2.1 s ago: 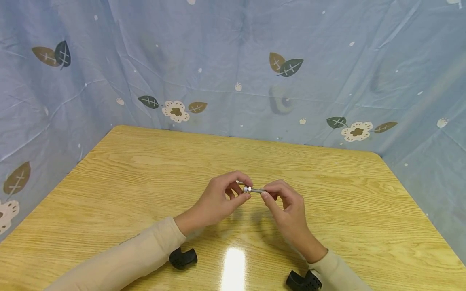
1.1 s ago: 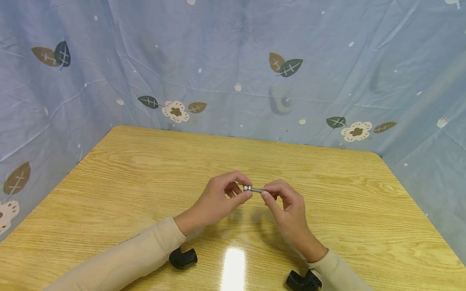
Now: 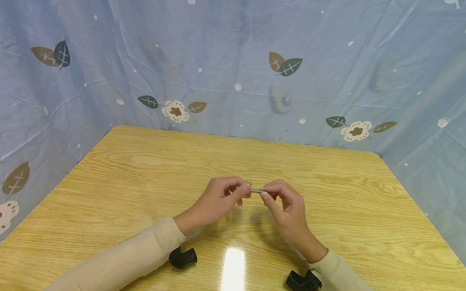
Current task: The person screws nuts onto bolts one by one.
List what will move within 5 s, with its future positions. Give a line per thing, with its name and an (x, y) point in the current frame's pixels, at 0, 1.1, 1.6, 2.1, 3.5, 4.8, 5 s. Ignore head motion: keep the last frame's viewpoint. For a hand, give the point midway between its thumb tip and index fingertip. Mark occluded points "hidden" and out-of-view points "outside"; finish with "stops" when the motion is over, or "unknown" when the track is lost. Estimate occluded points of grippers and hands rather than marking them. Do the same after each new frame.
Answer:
thick silver bolt with nut: (254, 191) (255, 187) (255, 185) (253, 190) (250, 211) stops
left hand: (253, 192) (250, 188) (249, 185) (247, 192) (242, 213) (239, 200) (239, 200)
right hand: (263, 195) (267, 191) (268, 190) (264, 194) (258, 215) (272, 203) (272, 204)

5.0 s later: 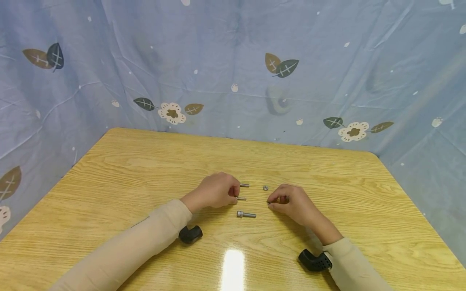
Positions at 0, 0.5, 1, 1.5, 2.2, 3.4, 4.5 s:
thin silver bolt: (240, 199) (239, 199) (249, 195) (256, 189) stops
small silver hex nut: (269, 203) (266, 203) (264, 196) (264, 190) stops
left hand: (237, 202) (237, 199) (248, 197) (255, 192) (257, 189) (254, 193) (254, 189)
right hand: (269, 206) (267, 205) (265, 197) (267, 192) (268, 189) (266, 189) (264, 191)

